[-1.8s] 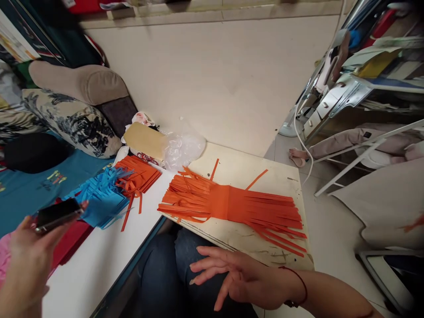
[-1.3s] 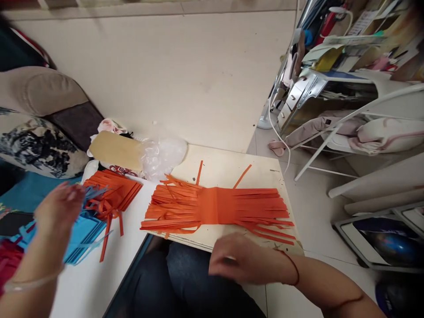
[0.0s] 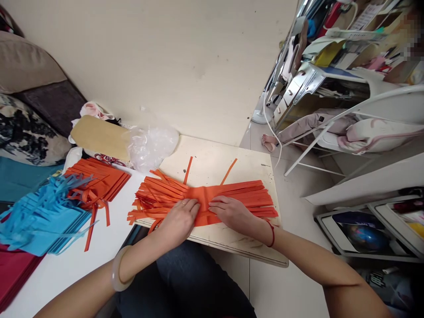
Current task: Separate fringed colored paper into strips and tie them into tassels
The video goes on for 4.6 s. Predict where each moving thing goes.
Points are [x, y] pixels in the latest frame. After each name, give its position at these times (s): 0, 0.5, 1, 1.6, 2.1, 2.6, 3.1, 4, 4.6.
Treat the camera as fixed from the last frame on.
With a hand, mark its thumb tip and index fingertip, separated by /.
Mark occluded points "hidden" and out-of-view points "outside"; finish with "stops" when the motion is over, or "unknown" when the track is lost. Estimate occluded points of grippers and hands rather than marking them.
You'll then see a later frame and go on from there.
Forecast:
orange fringed paper sheet: [205, 204] [201, 204] [204, 202] [201, 196] [205, 194] [206, 195] [206, 195] [202, 194] [201, 190]
left hand: [191, 215]/[199, 208] [158, 211]/[164, 211] [198, 214]/[201, 204] [187, 193]/[186, 196] [186, 209]/[202, 200] [187, 204]/[198, 195] [187, 201]/[198, 193] [188, 201]/[195, 195] [186, 188]/[182, 195]
right hand: [215, 212]/[208, 210] [212, 205]/[215, 210] [211, 208]/[210, 210] [214, 191]/[218, 196] [213, 190]/[216, 195] [212, 190]/[216, 194] [221, 197]/[218, 196] [211, 200]/[210, 201] [211, 187]/[216, 192]

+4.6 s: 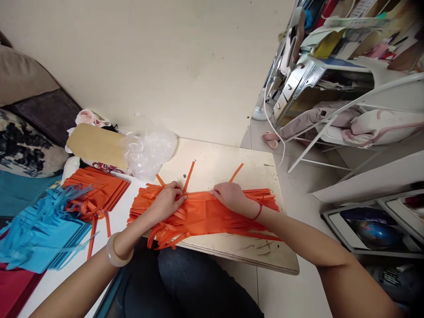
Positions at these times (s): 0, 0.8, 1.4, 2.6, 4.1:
orange fringed paper sheet: [202, 196] [202, 198] [205, 196] [203, 207] [206, 208]
left hand: [187, 194]/[183, 202] [201, 216]/[206, 199] [199, 197]/[201, 199] [187, 207]/[185, 213] [198, 209]/[195, 212]
right hand: [213, 191]/[218, 197] [212, 205]/[202, 194] [209, 196]/[210, 197] [218, 202]/[222, 205] [214, 205]/[216, 206]

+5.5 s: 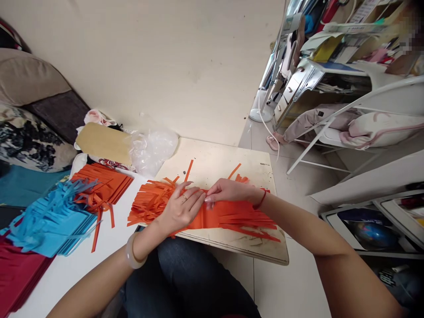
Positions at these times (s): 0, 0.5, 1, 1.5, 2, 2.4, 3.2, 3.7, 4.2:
orange fringed paper sheet: [205, 193] [202, 180] [185, 172] [183, 173] [171, 189] [177, 194] [199, 204] [203, 206] [205, 211]
left hand: [198, 202]/[209, 198] [193, 181]/[203, 178] [184, 167]/[184, 165] [179, 170]/[184, 161] [151, 169]/[152, 173] [164, 173]/[168, 176] [194, 194]/[195, 192] [201, 198]/[205, 198] [204, 204]/[209, 191]
right hand: [206, 202]/[207, 208] [204, 189]/[202, 193] [182, 182]/[177, 182] [179, 181]/[178, 187] [155, 143]/[152, 145] [152, 143]/[151, 145] [198, 191]/[197, 189] [208, 193]/[207, 193] [207, 200]/[206, 195]

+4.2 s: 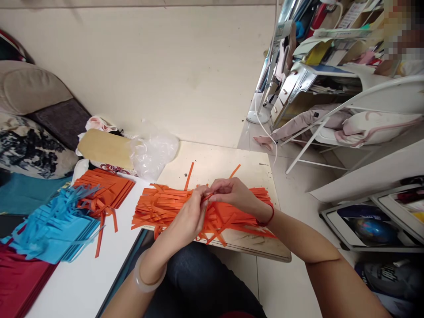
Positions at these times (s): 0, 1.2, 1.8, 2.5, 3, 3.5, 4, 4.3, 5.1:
orange fringed paper sheet: [209, 210] [187, 150] [194, 154] stops
orange fringed paper sheet: [206, 213] [206, 213] [204, 206] [205, 210] [205, 205] [201, 202] [206, 197] [206, 197] [206, 203]
left hand: [206, 204]/[212, 191] [175, 178]/[176, 174] [200, 227]/[202, 214] [195, 230]/[196, 234] [200, 218]/[204, 211] [175, 205]/[174, 207] [195, 210]/[207, 202] [196, 206]/[202, 198] [192, 215]/[199, 207]
right hand: [210, 199]/[208, 195] [209, 139]/[210, 139] [213, 222]/[215, 218] [224, 225]/[221, 228] [216, 217]/[213, 215] [212, 196]/[217, 203] [211, 194]/[210, 194] [210, 194]/[209, 190] [247, 196]/[243, 195]

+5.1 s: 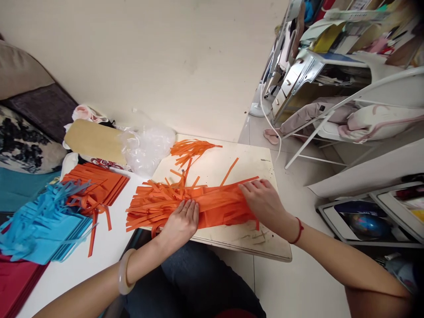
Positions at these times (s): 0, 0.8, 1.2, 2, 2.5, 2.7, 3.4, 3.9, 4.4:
left hand: [190, 214]/[198, 206] [189, 213]/[197, 203] [192, 217]/[198, 206] [188, 201]/[183, 210] [202, 221]/[206, 205] [197, 220]/[204, 206] [198, 206]/[202, 200] [192, 217]/[197, 213] [187, 208]/[185, 213]
right hand: [248, 194]/[244, 193] [220, 201]/[216, 199] [212, 213]/[207, 209] [212, 199]/[218, 202] [211, 200]/[215, 200] [213, 211]/[206, 204] [206, 206]/[208, 203] [213, 209]/[214, 211] [212, 204]/[219, 206]

